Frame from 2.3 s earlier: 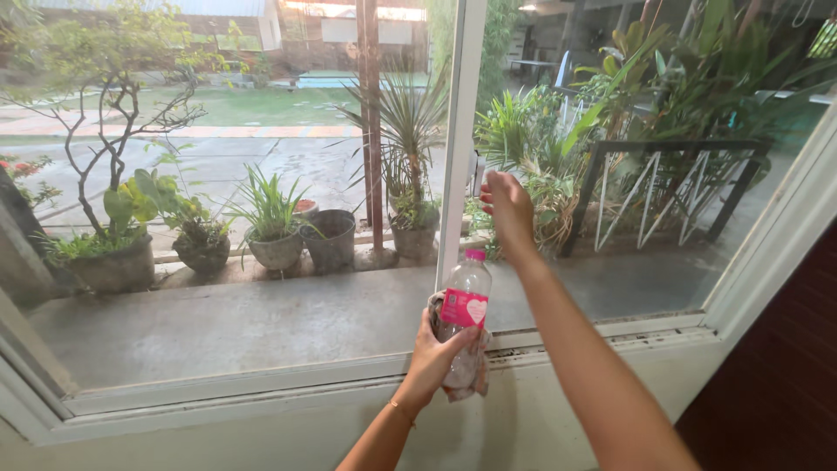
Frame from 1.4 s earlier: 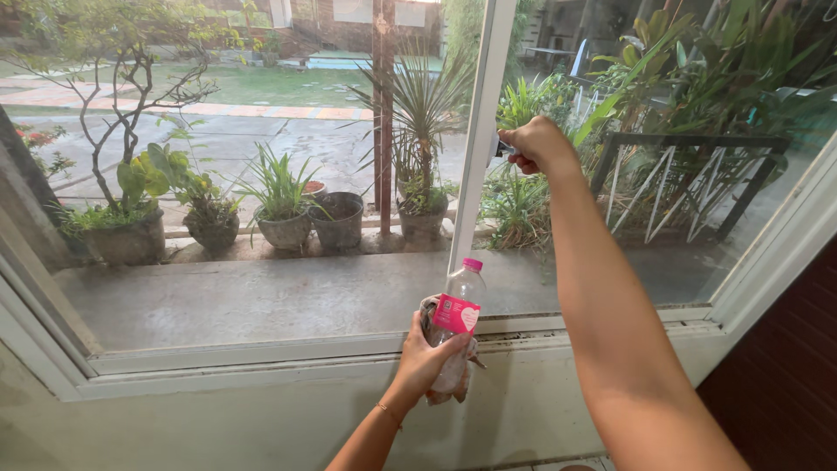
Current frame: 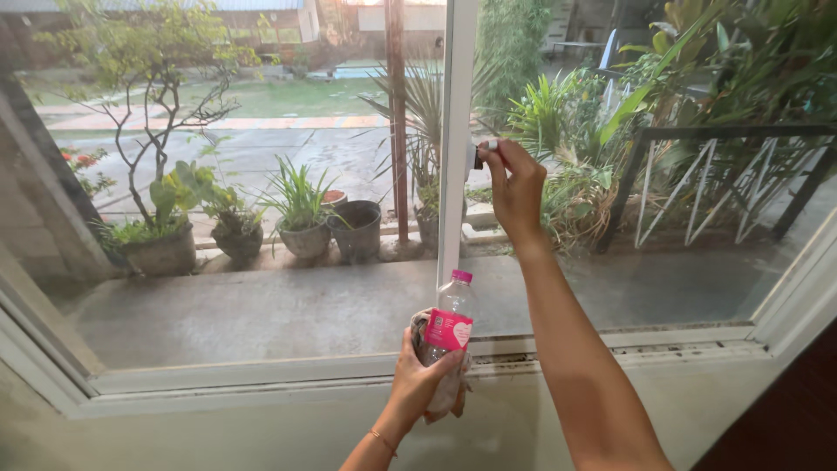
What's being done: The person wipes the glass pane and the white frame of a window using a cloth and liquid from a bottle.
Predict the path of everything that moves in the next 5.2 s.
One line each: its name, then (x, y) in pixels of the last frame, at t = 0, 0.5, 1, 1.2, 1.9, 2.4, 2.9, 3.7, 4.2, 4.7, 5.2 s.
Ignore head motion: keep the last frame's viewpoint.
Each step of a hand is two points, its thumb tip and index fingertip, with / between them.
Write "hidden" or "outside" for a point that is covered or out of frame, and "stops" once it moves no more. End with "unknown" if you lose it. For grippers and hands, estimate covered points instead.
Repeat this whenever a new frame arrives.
clear plastic bottle with pink label and cap: (447, 335) (440, 329) (418, 332) (410, 331) (449, 316) (444, 313) (448, 315) (444, 324) (285, 363) (229, 406) (394, 354)
dirty beige cloth: (422, 338) (414, 332) (394, 338) (385, 341) (423, 310) (416, 307) (415, 312) (418, 310) (249, 361) (188, 407) (367, 338)
white-framed sliding glass window pane: (249, 177) (249, 177) (249, 177) (249, 177) (286, 208) (282, 216) (284, 239) (294, 229) (294, 229) (294, 229) (309, 214)
window latch handle: (481, 153) (477, 144) (480, 149) (486, 146) (508, 139) (508, 139) (508, 139) hidden hidden hidden hidden
left hand: (460, 353)/(434, 325) (452, 346)/(426, 324) (431, 349)/(403, 323) (423, 349)/(395, 332) (469, 325)/(430, 294) (466, 322)/(426, 292) (468, 326)/(428, 301) (464, 343)/(426, 319) (308, 363)/(263, 352) (215, 413)/(177, 397) (123, 311)/(70, 321)
right hand: (486, 153)/(485, 143) (478, 125)/(483, 134) (488, 126)/(493, 139) (484, 170)/(496, 154) (458, 214)/(488, 186) (456, 215)/(469, 193) (459, 210)/(467, 195) (502, 253)/(510, 258) (281, 374)/(298, 322) (209, 399)/(222, 384) (372, 355)/(399, 331)

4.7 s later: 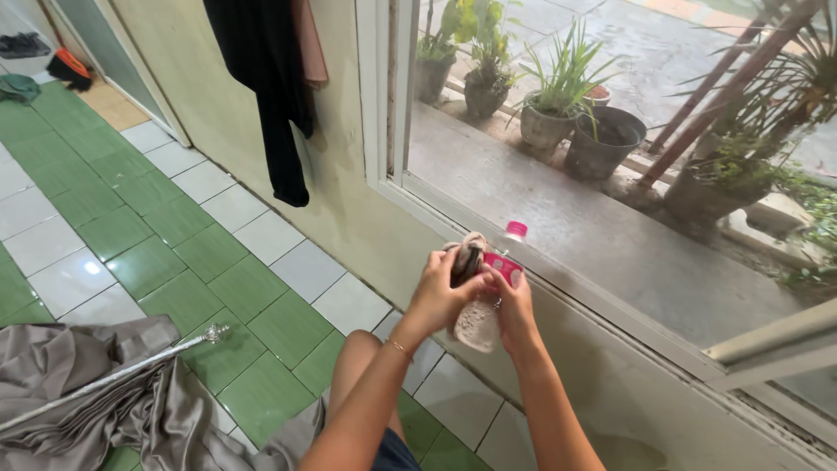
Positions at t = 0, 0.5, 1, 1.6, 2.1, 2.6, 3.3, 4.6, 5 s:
clear plastic bottle with pink label and cap: (494, 281) (664, 345) (662, 311) (772, 383) outside outside outside (810, 417) (812, 413)
dirty beige cloth: (466, 260) (639, 308) (625, 286) (728, 337) (808, 353) (819, 353) (789, 394) hidden (745, 386)
white-framed sliding glass window pane: (608, 137) (639, 137) (644, 131) (596, 188) (577, 199) (577, 199) (653, 218) outside outside
left hand: (489, 282)/(458, 245) (443, 149)/(408, 136) (434, 92)/(420, 105) (409, 98)/(401, 101) unknown
right hand: (487, 267)/(491, 258) (637, 328)/(686, 328) (634, 305)/(676, 287) (730, 362)/(805, 366) (827, 378)/outside outside (807, 398)/outside (782, 391)/(830, 381) (769, 389)/(830, 379)

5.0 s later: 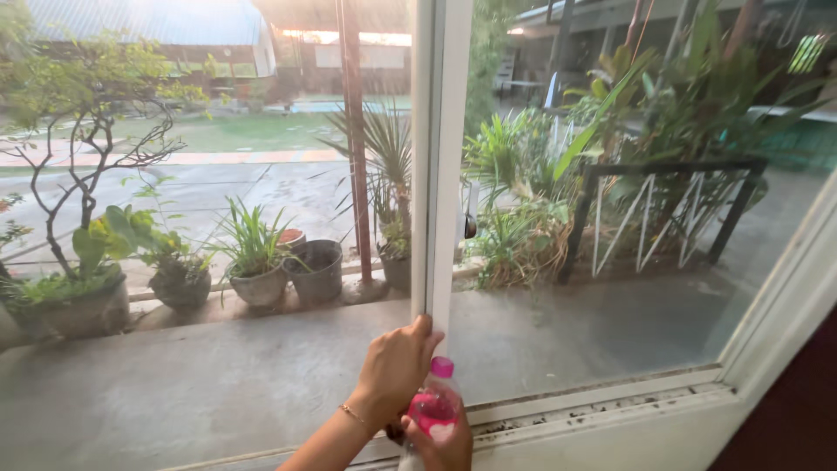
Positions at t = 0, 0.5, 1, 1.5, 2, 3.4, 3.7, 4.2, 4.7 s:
clear plastic bottle with pink label and cap: (433, 412) (431, 357) (386, 365) (372, 369) (337, 388) (335, 444) (320, 468) (333, 460) (267, 446)
dirty beige cloth: (395, 429) (386, 355) (350, 371) (326, 384) (298, 398) (296, 453) outside (292, 469) (227, 469)
white-framed sliding glass window pane: (209, 222) (182, 271) stops
window latch handle: (469, 216) (469, 216) (469, 216) (486, 210) (526, 152) (475, 219) (477, 223) (479, 231) hidden
left hand: (437, 332)/(423, 336) (408, 390)/(382, 336) (411, 397)/(375, 341) (392, 373)/(350, 326) (360, 416)/(299, 384) outside/(287, 446) outside/(272, 455) outside/(281, 466) (293, 470)/(230, 445)
right hand: (407, 418)/(426, 380) (414, 344)/(436, 317) (401, 335)/(409, 304) (465, 197)/(481, 179) (490, 154)/(519, 130) (484, 241)/(484, 238) (499, 236)/(503, 221) (484, 207)/(476, 203) (316, 435)/(339, 366)

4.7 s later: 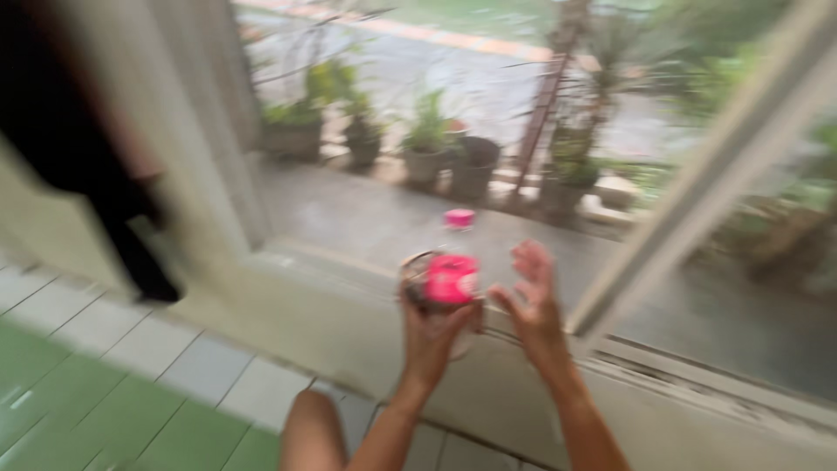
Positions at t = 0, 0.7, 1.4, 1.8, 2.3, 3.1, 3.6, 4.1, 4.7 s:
clear plastic bottle with pink label and cap: (451, 279) (441, 293) (475, 281) (533, 274) (543, 270) (525, 288) (517, 297) (482, 292) (389, 269)
dirty beige cloth: (420, 280) (416, 277) (451, 249) (510, 251) (576, 293) (557, 312) (548, 324) (516, 316) (358, 263)
white-framed sliding glass window pane: (471, 144) (452, 139) (435, 132) (451, 117) stops
window latch handle: hidden hidden hidden (783, 161) (783, 161) (796, 171) (804, 150) (805, 137) hidden
left hand: (469, 305)/(422, 266) (263, 179)/(241, 181) (227, 158)/(215, 171) (511, 294)/(489, 250) (565, 302)/(531, 259) (550, 317)/(512, 277) (540, 327)/(501, 288) (507, 320)/(466, 283) (360, 274)/(359, 265)
right hand: (492, 289)/(527, 244) (421, 315)/(440, 277) (446, 302)/(486, 259) (518, 291)/(551, 262) (739, 202)/(752, 200) (820, 147)/(791, 153) outside/(836, 140) (680, 173)/(678, 168) (373, 286)/(396, 255)

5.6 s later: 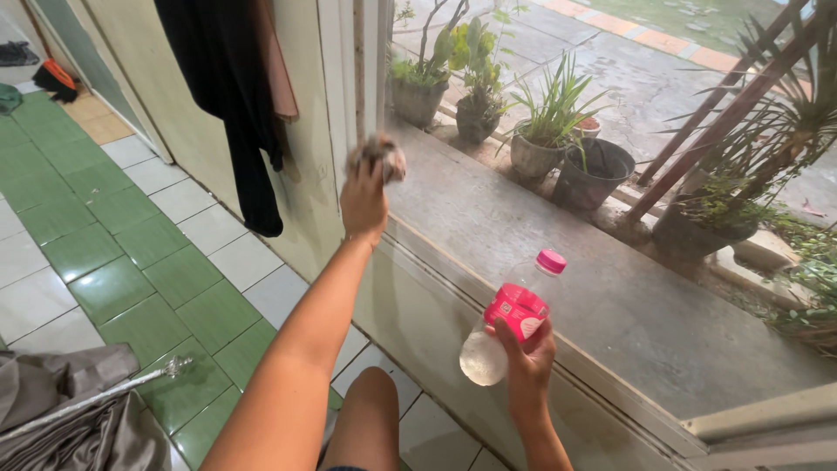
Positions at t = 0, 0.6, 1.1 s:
clear plastic bottle with pink label and cap: (515, 315) (554, 362) (593, 413)
dirty beige cloth: (377, 161) (406, 254) (552, 360)
left hand: (373, 185)/(382, 159) (418, 268)/(420, 273) (560, 391)/(569, 389)
right hand: (502, 320)/(515, 300) (540, 364)/(556, 345) (576, 415)/(600, 395)

